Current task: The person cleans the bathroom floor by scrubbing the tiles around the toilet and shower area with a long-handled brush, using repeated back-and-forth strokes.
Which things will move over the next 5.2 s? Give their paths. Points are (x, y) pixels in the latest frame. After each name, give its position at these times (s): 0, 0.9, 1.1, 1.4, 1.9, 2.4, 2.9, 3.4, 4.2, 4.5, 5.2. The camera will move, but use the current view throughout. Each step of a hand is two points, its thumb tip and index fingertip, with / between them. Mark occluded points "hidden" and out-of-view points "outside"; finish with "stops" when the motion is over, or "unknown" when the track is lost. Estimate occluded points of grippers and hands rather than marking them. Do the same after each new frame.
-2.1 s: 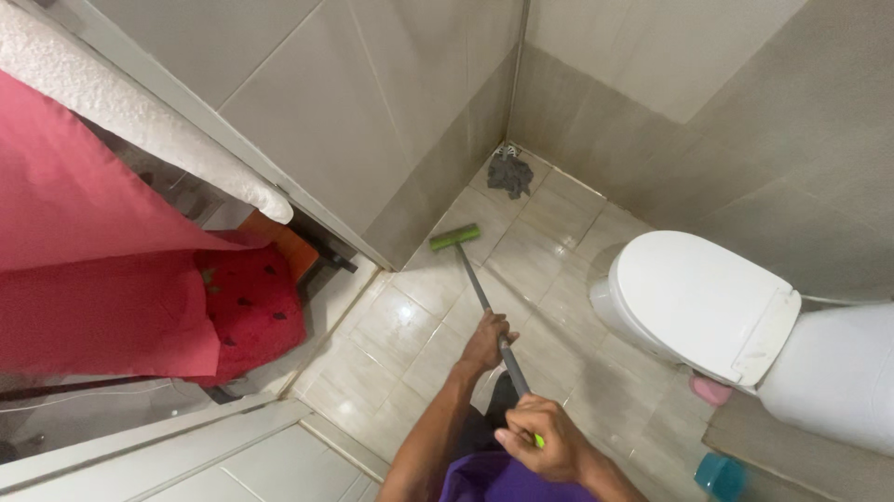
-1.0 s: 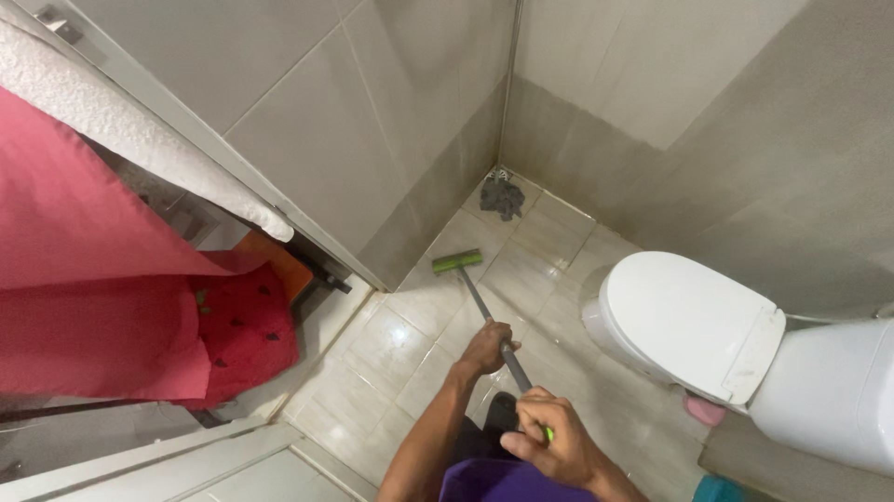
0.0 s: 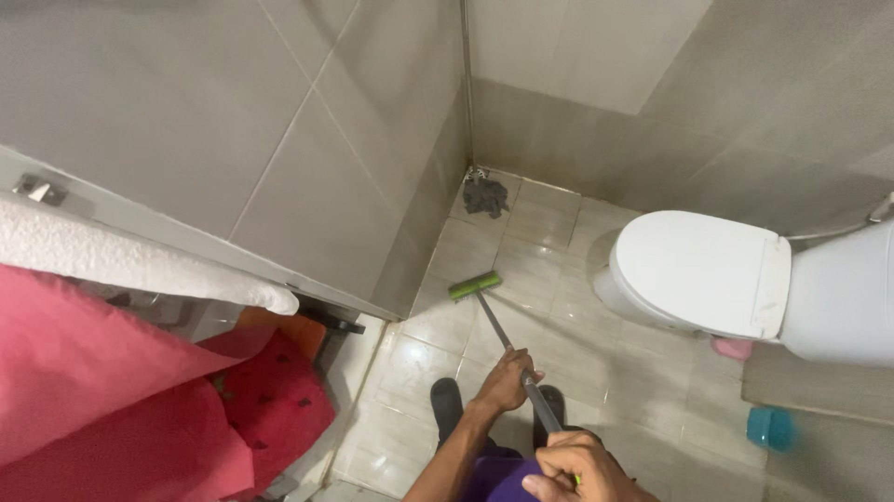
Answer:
long-handled green and gray floor brush: (504, 340) (455, 350) (450, 335) (454, 346) (447, 292) (457, 311) (504, 303) (534, 284) (558, 296) (585, 341) (575, 329)
left hand: (540, 374)/(529, 374) (483, 396)/(476, 392) (478, 381)/(474, 377) (475, 392)/(474, 389) (472, 330)/(467, 328) (478, 352)/(476, 351) (528, 345)/(519, 341) (551, 321)/(544, 320) (575, 324)/(568, 324) (605, 370)/(595, 370) (598, 355)/(590, 356)
right hand: (529, 483)/(576, 485) (428, 493)/outside (424, 468)/(468, 489) (427, 485)/outside (410, 391)/(438, 413) (416, 435)/(450, 459) (501, 412)/(538, 437) (537, 384)/(572, 409) (589, 397)/(628, 414) (653, 468)/(708, 479) (646, 453)/(697, 461)

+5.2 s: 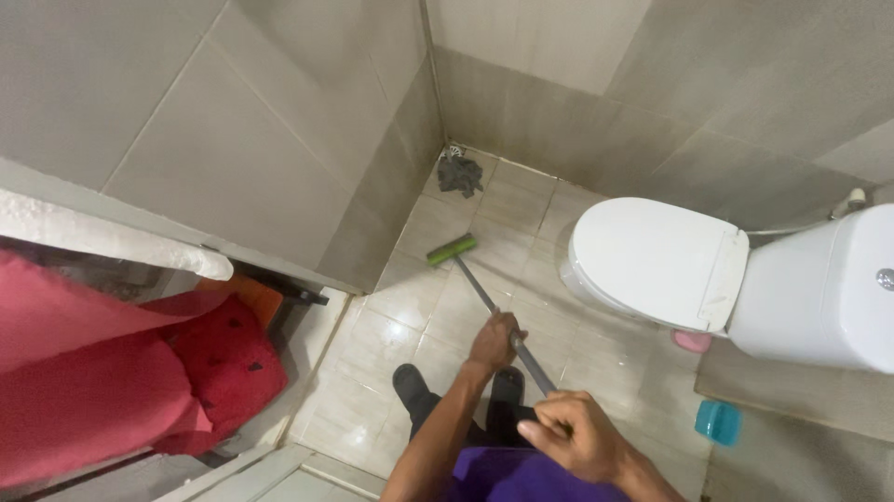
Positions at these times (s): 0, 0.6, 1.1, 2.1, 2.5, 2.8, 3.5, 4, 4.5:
long-handled green and gray floor brush: (492, 307) (440, 284) (449, 327) (416, 319) (427, 369) (408, 344) (414, 365) (435, 386) (449, 338)
left hand: (523, 334)/(515, 335) (480, 302)/(473, 306) (494, 349)/(485, 355) (458, 335)/(451, 335) (476, 388)/(468, 388) (453, 357)/(446, 357) (460, 378)/(453, 377) (481, 398)/(472, 400) (484, 345)/(478, 346)
right hand: (526, 430)/(572, 440) (476, 394)/(515, 396) (481, 486)/(529, 479) (416, 453)/(457, 458) outside (410, 486)/(452, 491) outside outside (490, 465)/(533, 467)

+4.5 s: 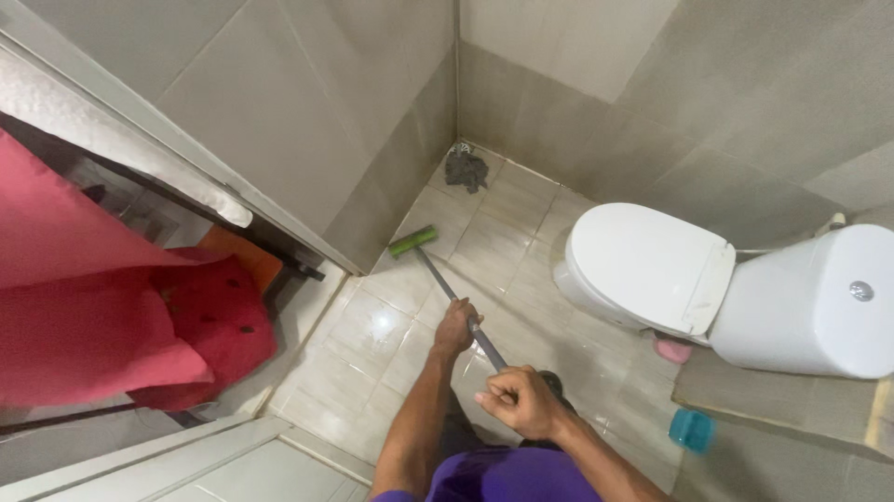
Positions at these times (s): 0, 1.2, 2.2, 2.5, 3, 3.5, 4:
long-handled green and gray floor brush: (451, 296) (523, 342) (460, 322) (441, 311) (423, 292) (453, 298) (429, 266)
left hand: (480, 315)/(474, 317) (556, 355)/(546, 357) (494, 331)/(488, 326) (479, 317)/(474, 317) (466, 298)/(461, 301) (501, 305)/(492, 311) (469, 274)/(465, 282)
right hand: (479, 397)/(518, 402) (622, 469)/(662, 448) (539, 420)/(575, 404) (510, 400)/(548, 388) (483, 366)/(520, 352) (538, 376)/(577, 357) (492, 328)/(528, 312)

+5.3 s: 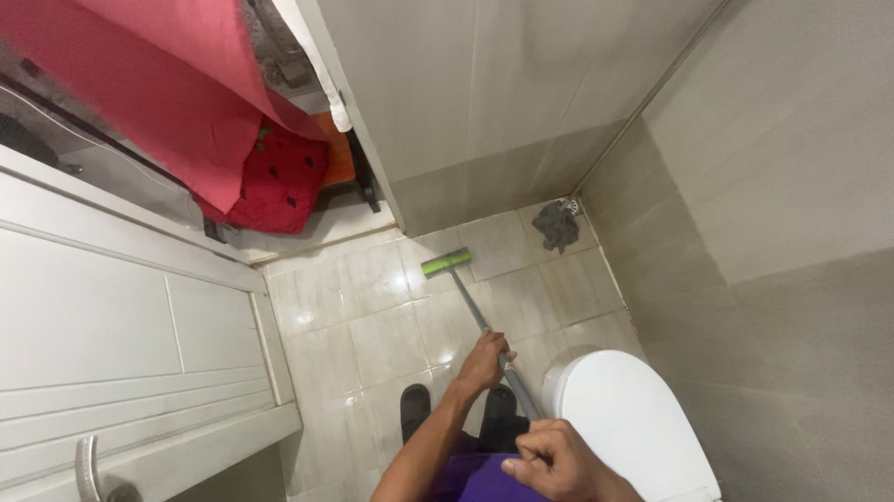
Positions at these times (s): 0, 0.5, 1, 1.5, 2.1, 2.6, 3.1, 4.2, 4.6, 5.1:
long-handled green and gray floor brush: (482, 322) (486, 310) (486, 301) (505, 325) (485, 305) (483, 301) (513, 324) (507, 289) (515, 318) (485, 286)
left hand: (511, 353)/(505, 353) (511, 338)/(504, 338) (508, 323)/(504, 322) (533, 354)/(525, 352) (511, 327)/(505, 324) (498, 330)/(500, 323) (540, 350)/(532, 348) (526, 312)/(522, 308) (543, 347)/(534, 346) (505, 312)/(499, 315)
right hand: (509, 464)/(555, 464) (512, 435)/(552, 444) (508, 419)/(546, 422) (543, 465)/(589, 467) (511, 414)/(552, 419) (501, 419)/(538, 422) (556, 456)/(600, 457) (534, 393)/(574, 400) (566, 448)/(611, 445) (511, 396)/(549, 401)

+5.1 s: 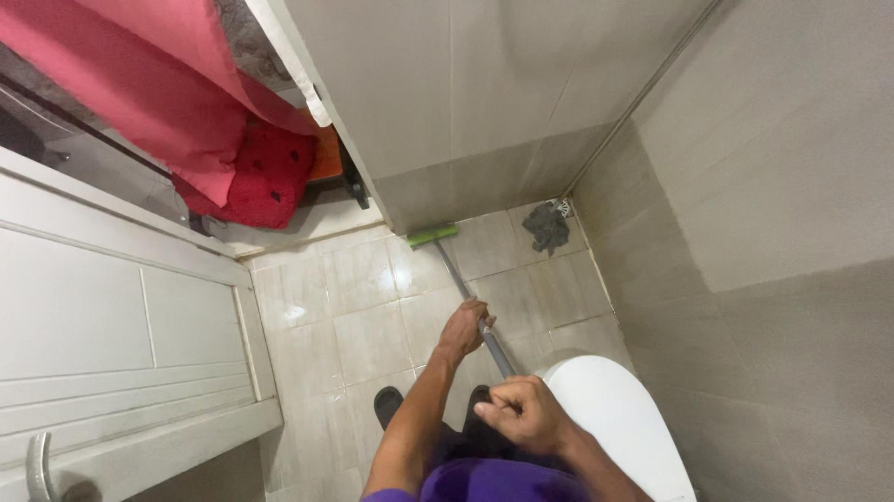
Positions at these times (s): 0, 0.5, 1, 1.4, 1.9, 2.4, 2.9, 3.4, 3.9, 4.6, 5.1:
long-handled green and gray floor brush: (467, 294) (459, 308) (465, 326) (455, 294) (491, 333) (479, 311) (466, 302) (491, 342) (462, 318) (414, 343) (414, 395)
left hand: (489, 319)/(483, 321) (492, 329)/(484, 333) (503, 351)/(494, 354) (485, 315)/(481, 313) (520, 364)/(513, 364) (506, 332)/(499, 332) (495, 326)/(490, 327) (519, 371)/(511, 368) (486, 342)/(483, 338) (452, 361)/(448, 357) (454, 422)/(446, 416)
right hand: (482, 415)/(521, 421) (470, 433)/(516, 433) (488, 469)/(535, 473) (457, 411)/(499, 418) (506, 487)/(556, 488) (498, 434)/(539, 443) (478, 428)/(521, 434) (519, 498)/(569, 499) (470, 449)/(511, 458) (412, 489)/(453, 498) outside

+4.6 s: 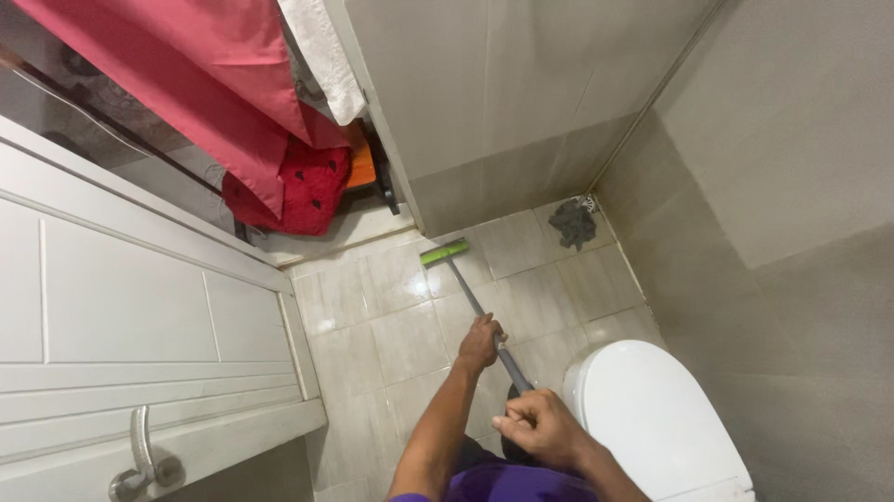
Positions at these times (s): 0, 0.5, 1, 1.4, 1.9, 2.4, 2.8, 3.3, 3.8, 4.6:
long-handled green and gray floor brush: (478, 308) (480, 356) (466, 339) (454, 326) (484, 331) (464, 293) (495, 324) (447, 295) (443, 303) (417, 295)
left hand: (507, 334)/(503, 331) (516, 388)/(507, 384) (504, 362)/(494, 363) (490, 350)/(485, 350) (520, 360)/(511, 357) (490, 316)/(485, 317) (526, 353)/(518, 353) (478, 318)/(472, 317) (476, 335)/(471, 335) (450, 329)/(447, 328)
right hand: (498, 421)/(537, 428) (519, 501)/(552, 501) (490, 461)/(534, 468) (479, 457)/(518, 458) (517, 458)/(564, 453) (476, 398)/(515, 401) (520, 461)/(567, 460) (445, 401)/(482, 408) (436, 434)/(477, 437) (384, 405)/(427, 410)

